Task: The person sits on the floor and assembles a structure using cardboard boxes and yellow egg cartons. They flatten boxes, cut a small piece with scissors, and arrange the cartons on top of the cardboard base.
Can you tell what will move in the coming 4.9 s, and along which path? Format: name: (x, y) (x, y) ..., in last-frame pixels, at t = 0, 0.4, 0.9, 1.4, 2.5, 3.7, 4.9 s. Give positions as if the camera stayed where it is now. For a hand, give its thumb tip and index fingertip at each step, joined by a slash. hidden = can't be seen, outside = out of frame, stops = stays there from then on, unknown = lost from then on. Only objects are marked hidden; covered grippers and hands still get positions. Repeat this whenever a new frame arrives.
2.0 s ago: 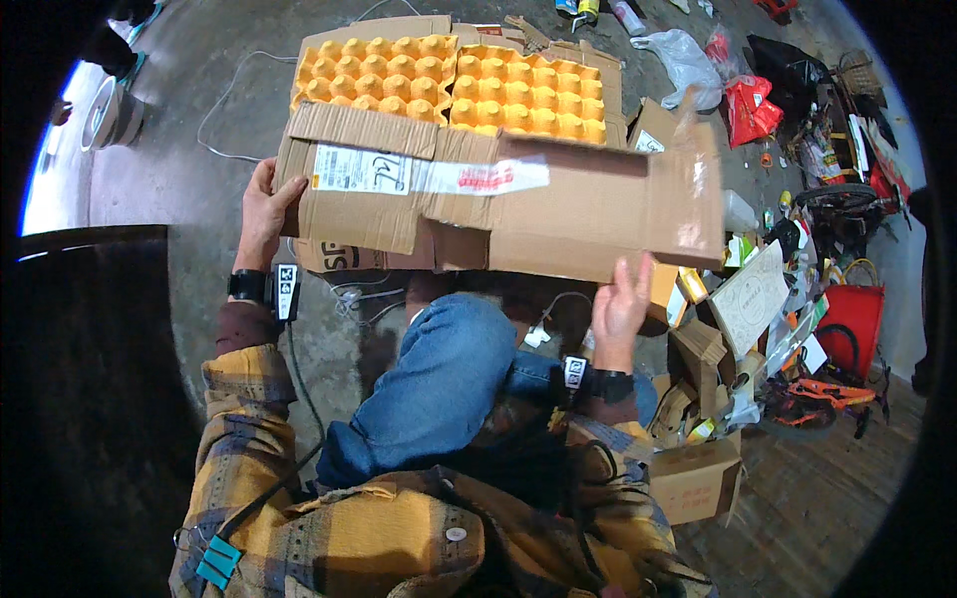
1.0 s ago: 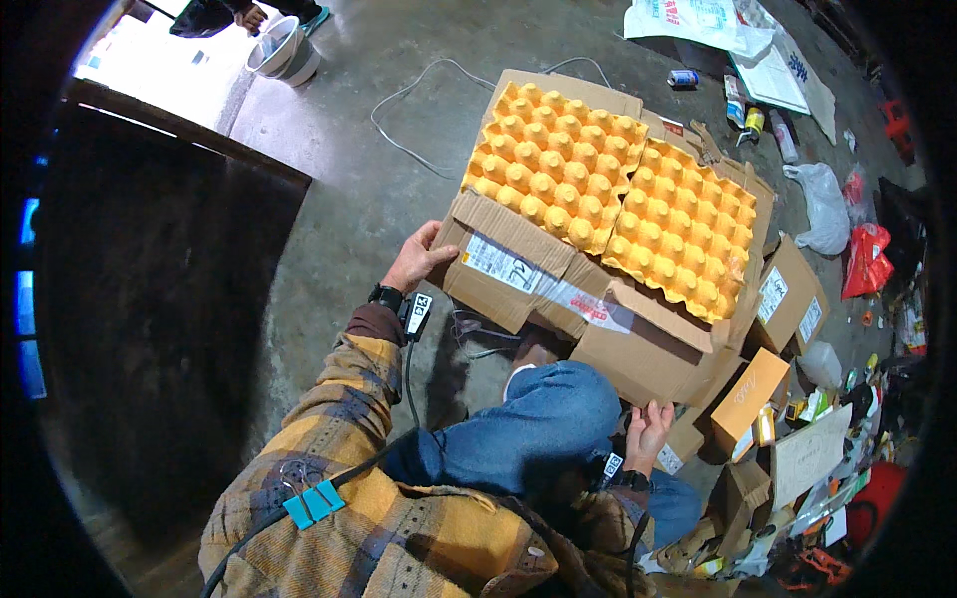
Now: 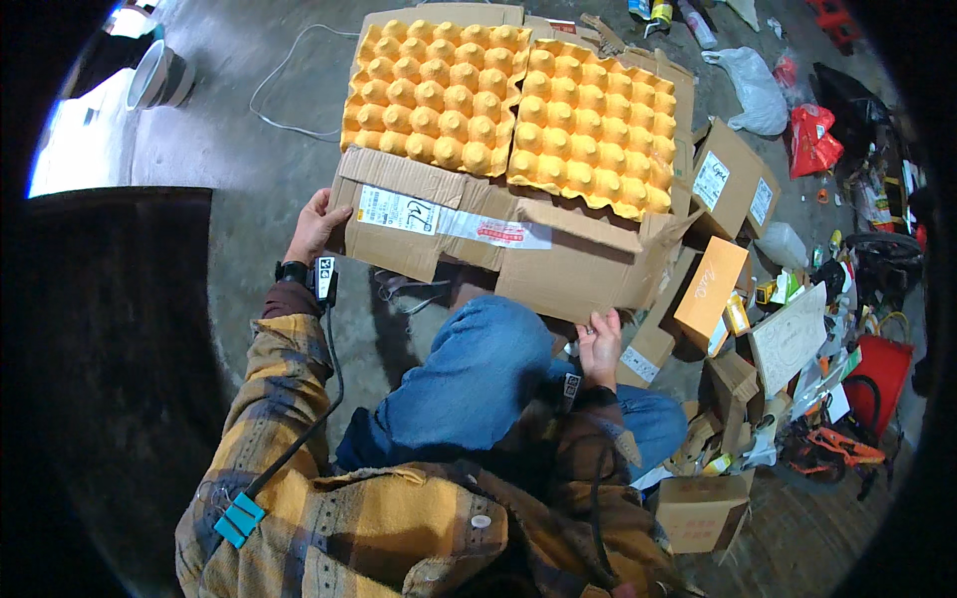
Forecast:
flattened cardboard box with label and tape: (496, 242) (497, 236) (506, 250) (506, 253) (518, 237) (513, 236) (544, 226)
left hand: (348, 205)/(344, 193) (351, 208)/(347, 194) (490, 193)/(482, 189) (512, 182)/(477, 191) (504, 232)/(527, 202) (504, 233)/(525, 201) (505, 231)/(512, 177)
right hand: (596, 314)/(602, 302) (615, 303)/(603, 294) (591, 320)/(594, 300) (589, 323)/(582, 319) (643, 299)/(665, 311) (655, 248)/(654, 252) (659, 284)/(669, 257)

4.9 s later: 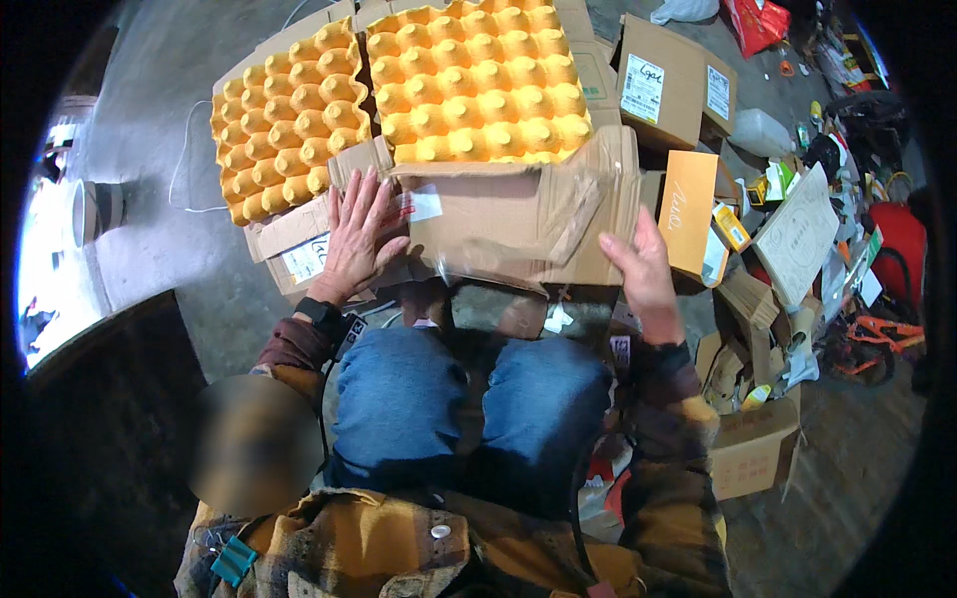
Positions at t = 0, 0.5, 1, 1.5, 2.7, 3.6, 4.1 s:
flattened cardboard box with label and tape: (441, 221) (436, 213) (424, 211) (430, 211) (438, 192) (449, 225) (450, 248)
left hand: (410, 240)/(392, 180) (428, 226)/(409, 174) (434, 224)/(413, 176) (432, 225)/(413, 175) (405, 142)/(402, 149) (425, 202)/(424, 195) (431, 208)/(442, 199)
right hand: (605, 239)/(611, 200) (589, 196)/(619, 153) (555, 138)/(583, 113) (555, 155)/(588, 115) (606, 332)/(614, 321) (578, 204)/(605, 189) (577, 242)/(589, 238)

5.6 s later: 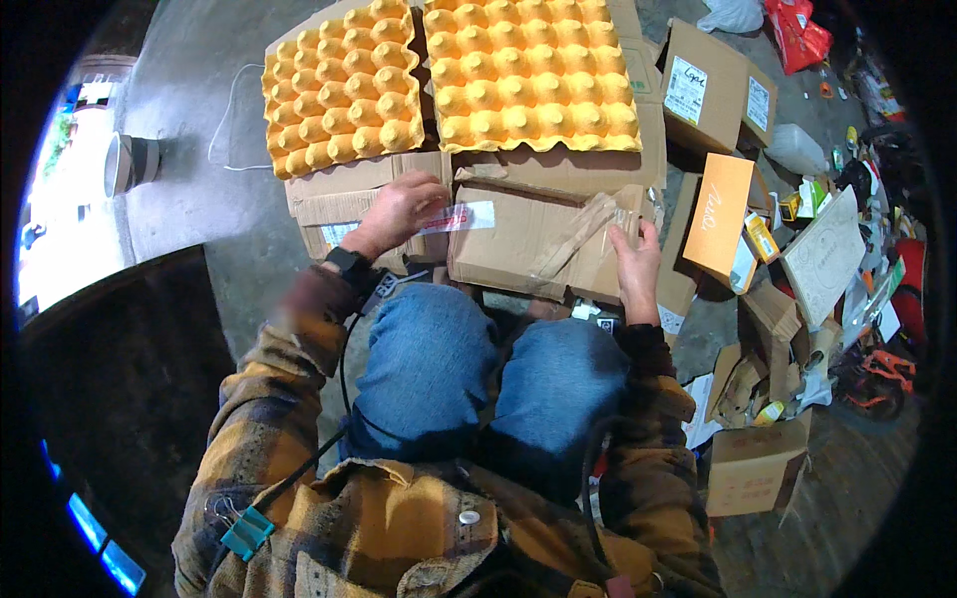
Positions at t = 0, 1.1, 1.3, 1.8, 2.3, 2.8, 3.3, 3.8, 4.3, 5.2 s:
flattened cardboard box with label and tape: (471, 227) (481, 221) (478, 223) (486, 210) (486, 224) (480, 234) (476, 263) (457, 206) (464, 199) (444, 194)
left hand: (439, 207)/(441, 196) (481, 150)/(483, 140) (473, 146)/(476, 132) (461, 138)/(470, 121) (440, 168)/(443, 139) (331, 271)/(326, 273) (351, 297)/(348, 282) (302, 240)/(300, 222) (314, 217)/(310, 205) (256, 248)/(259, 231)
right hand: (613, 227)/(629, 218) (597, 191)/(618, 182) (607, 189)/(613, 175) (618, 137)/(625, 128) (624, 154)/(637, 139) (637, 164)/(635, 176) (645, 205)/(637, 207) (664, 167)/(661, 162) (659, 171)/(663, 166) (715, 258)/(717, 234)

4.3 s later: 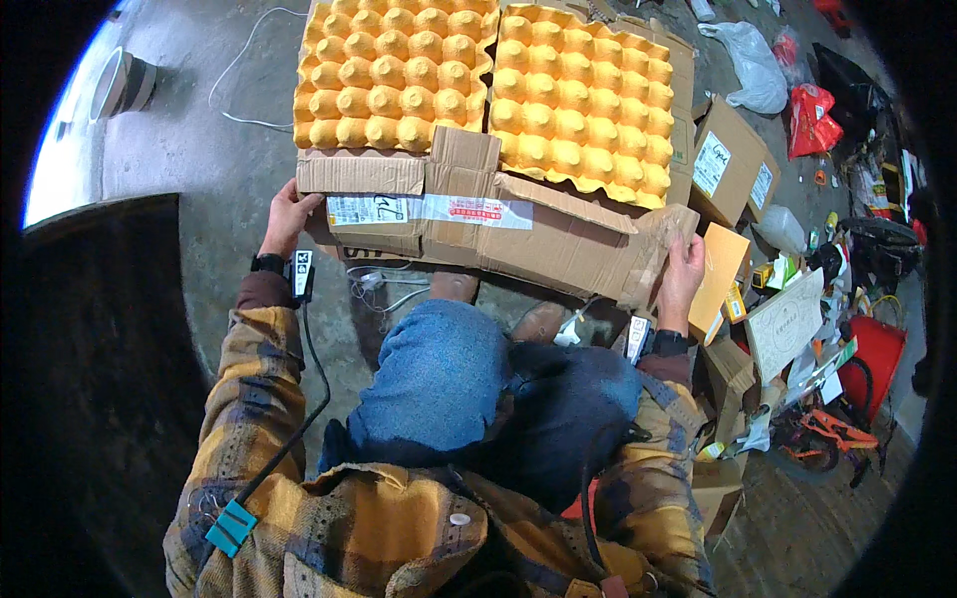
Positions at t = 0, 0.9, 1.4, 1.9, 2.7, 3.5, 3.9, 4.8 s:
flattened cardboard box with label and tape: (493, 217) (506, 220) (488, 258) (496, 234) (479, 242) (487, 246) (489, 242) (499, 242)
left hand: (319, 195)/(317, 180) (261, 220)/(267, 201) (298, 263)/(305, 250) (297, 240)/(301, 224) (304, 246)/(298, 217) (314, 259)/(307, 227) (316, 263)/(310, 231) (321, 265)/(316, 235)
right hand: (675, 234)/(678, 229) (711, 323)/(718, 305) (654, 316)/(650, 312) (653, 308)/(651, 304) (635, 281)/(639, 272) (659, 202)/(643, 215) (661, 187)/(647, 204) (657, 217)/(677, 209)

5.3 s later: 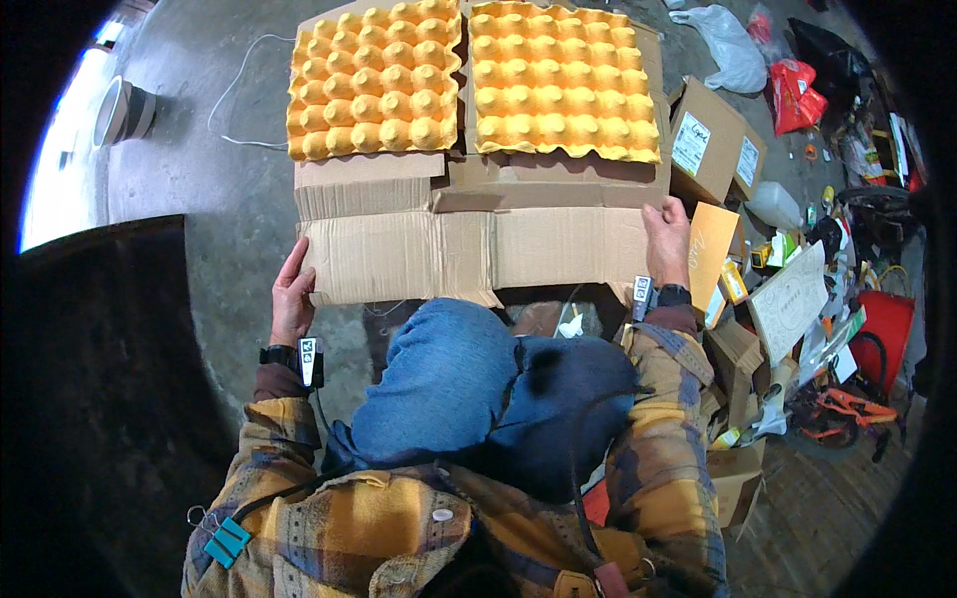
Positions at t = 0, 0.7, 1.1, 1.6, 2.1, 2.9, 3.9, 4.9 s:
flattened cardboard box with label and tape: (486, 244) (480, 213) (476, 223) (480, 212) (482, 210) (485, 216) (494, 208) (494, 208)
yellow egg tray: (562, 81) (562, 81) (562, 81) (562, 81) (557, 78) (567, 96) (579, 108) (579, 108)
orange shoebox: (710, 262) (710, 262) (710, 262) (710, 262) (710, 262) (710, 262) (710, 262) (717, 301)
left hand: (313, 272)/(305, 241) (326, 230)/(311, 198) (379, 245)/(383, 211) (464, 251)/(482, 198) (470, 261)/(488, 200) (471, 260)/(488, 198) (388, 228)/(404, 200) (353, 168)/(359, 159)
right hand: (645, 208)/(650, 202) (640, 186)/(647, 179) (640, 187)/(651, 183) (643, 178)/(651, 178) (653, 135)/(653, 143) (680, 160)/(676, 155) (638, 382)/(636, 379) (680, 318)/(666, 317)

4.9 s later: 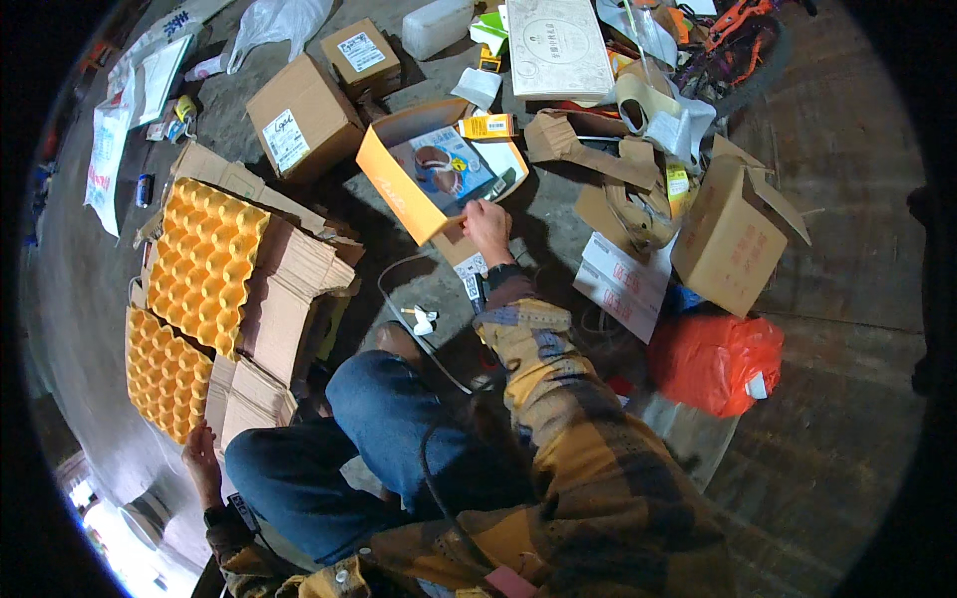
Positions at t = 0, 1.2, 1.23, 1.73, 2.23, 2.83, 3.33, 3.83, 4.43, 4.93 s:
orange shoebox: (441, 167) (461, 214) stops
torn brown cardboard box with label: (586, 149) (582, 158) (582, 158) (580, 156) (594, 184) (602, 246) (592, 249) (565, 258) (554, 244) (546, 227)
metal stove burner ring: hidden hidden hidden hidden (608, 218) (629, 292) (619, 315) (588, 328) (620, 366) (710, 308)
left hand: (204, 433)/(204, 424) (211, 442)/(216, 435) (210, 442)/(216, 435) (215, 458)/(218, 449) (219, 458)/(217, 446) (245, 391)/(240, 359) (532, 363)/(549, 323) (494, 321)/(487, 319) (488, 309)/(478, 300) (465, 289)/(470, 278)
right hand: (472, 202)/(467, 216) (568, 203)/(568, 201) (569, 200)/(569, 200) (586, 169)/(583, 178) (616, 233)/(611, 238) (645, 307)/(639, 315) (645, 327)/(638, 335) (656, 346)/(645, 344) (716, 367)/(698, 353) (779, 364)/(770, 342)

